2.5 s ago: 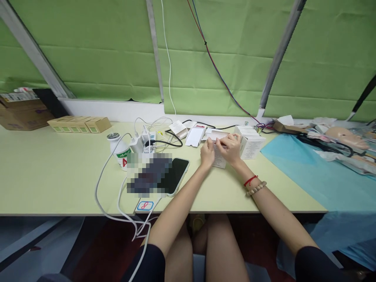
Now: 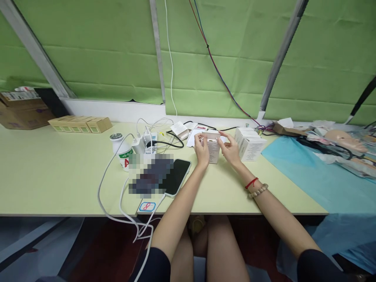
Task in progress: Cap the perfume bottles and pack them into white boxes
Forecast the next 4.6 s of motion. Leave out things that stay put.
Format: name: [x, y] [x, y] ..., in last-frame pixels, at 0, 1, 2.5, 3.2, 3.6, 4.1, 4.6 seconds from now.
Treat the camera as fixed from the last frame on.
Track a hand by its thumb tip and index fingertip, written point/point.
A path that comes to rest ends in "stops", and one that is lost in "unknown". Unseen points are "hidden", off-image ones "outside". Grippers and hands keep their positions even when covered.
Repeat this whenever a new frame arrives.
left hand: [205, 136]/[204, 138] [208, 140]/[211, 137] [211, 144]/[208, 139] [213, 143]/[209, 140] [217, 142]/[211, 141] stops
right hand: [219, 139]/[219, 132] [220, 138]/[218, 134] [220, 140]/[215, 139] [218, 140]/[216, 139] [220, 139]/[219, 137] stops

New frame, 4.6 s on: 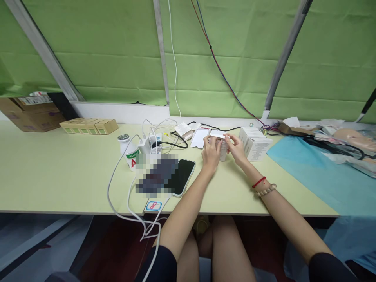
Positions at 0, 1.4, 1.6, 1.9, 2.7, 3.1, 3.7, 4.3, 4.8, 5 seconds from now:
white printed perfume box: [220, 149] [219, 147] [217, 146] [218, 147] [228, 155] [245, 156] [255, 154] [258, 153] stops
left hand: [221, 141]/[218, 139] [211, 141]/[206, 137] [209, 143]/[210, 144] [214, 146]/[210, 144] [210, 166]/[213, 163] [208, 166]/[210, 166] [209, 166]/[212, 167] stops
right hand: [225, 136]/[223, 137] [217, 143]/[223, 132] [214, 150]/[223, 135] [212, 156]/[221, 143] [233, 159]/[235, 151] [250, 159]/[249, 150] [256, 161]/[259, 151] [253, 164]/[253, 165] [246, 168]/[246, 174] [245, 168]/[246, 173]

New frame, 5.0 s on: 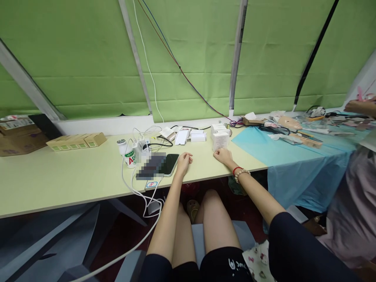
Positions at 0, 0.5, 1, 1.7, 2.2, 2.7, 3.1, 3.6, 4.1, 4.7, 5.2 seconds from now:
white printed perfume box: [221, 141] [221, 141] [222, 142] [221, 140] [224, 138] [226, 139] [226, 139] [229, 140] [226, 140] [227, 140] [222, 140]
right hand: [216, 154]/[217, 158] [215, 153]/[215, 153] [216, 150]/[230, 139] [216, 150]/[215, 135] [218, 149]/[218, 143] [219, 151]/[220, 146] [218, 152]/[221, 148] [223, 146]/[234, 137] [219, 146]/[228, 134] [218, 145]/[236, 138] [220, 143]/[227, 133]

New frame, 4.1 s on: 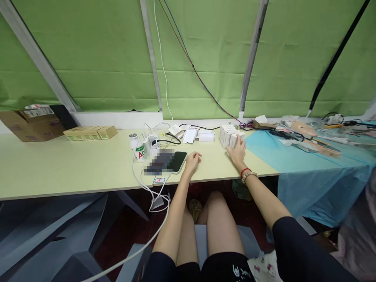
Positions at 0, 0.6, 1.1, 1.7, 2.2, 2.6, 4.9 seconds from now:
right hand: [228, 147]/[238, 135] [227, 146]/[246, 140] [230, 144]/[237, 135] [228, 140]/[230, 134] stops

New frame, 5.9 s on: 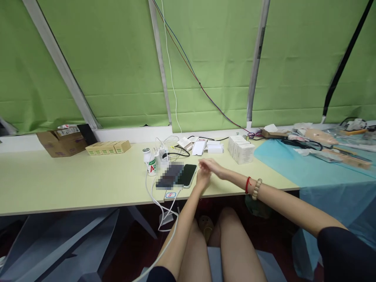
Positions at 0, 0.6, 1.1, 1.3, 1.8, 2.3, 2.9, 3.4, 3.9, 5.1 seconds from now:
white folding cardboard insert: [215, 147] [215, 147] [213, 148] [214, 149] [212, 152] [214, 153] [210, 148] [211, 146] [211, 148] [207, 152]
left hand: [210, 169]/[212, 172] [212, 161]/[213, 157] [211, 155]/[212, 155] [214, 156]/[215, 157] [216, 155]/[216, 154] [214, 156]/[214, 153] [214, 152]/[209, 148] unknown
right hand: [198, 166]/[199, 172] [214, 155]/[216, 150] [212, 154]/[212, 150] [215, 155]/[216, 148] [216, 155]/[215, 154] [216, 156]/[220, 150] [213, 152]/[210, 147] [214, 147]/[212, 144] [216, 145]/[213, 145] [208, 153]/[206, 150]

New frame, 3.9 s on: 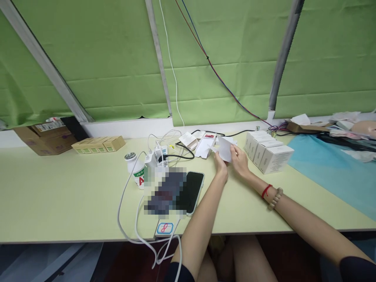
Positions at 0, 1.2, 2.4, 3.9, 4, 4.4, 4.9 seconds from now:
right hand: [231, 146]/[226, 145] [220, 157]/[216, 152] [226, 153]/[226, 140] [226, 150]/[224, 141] [225, 150]/[225, 140] [226, 147]/[229, 140] [227, 146]/[226, 140]

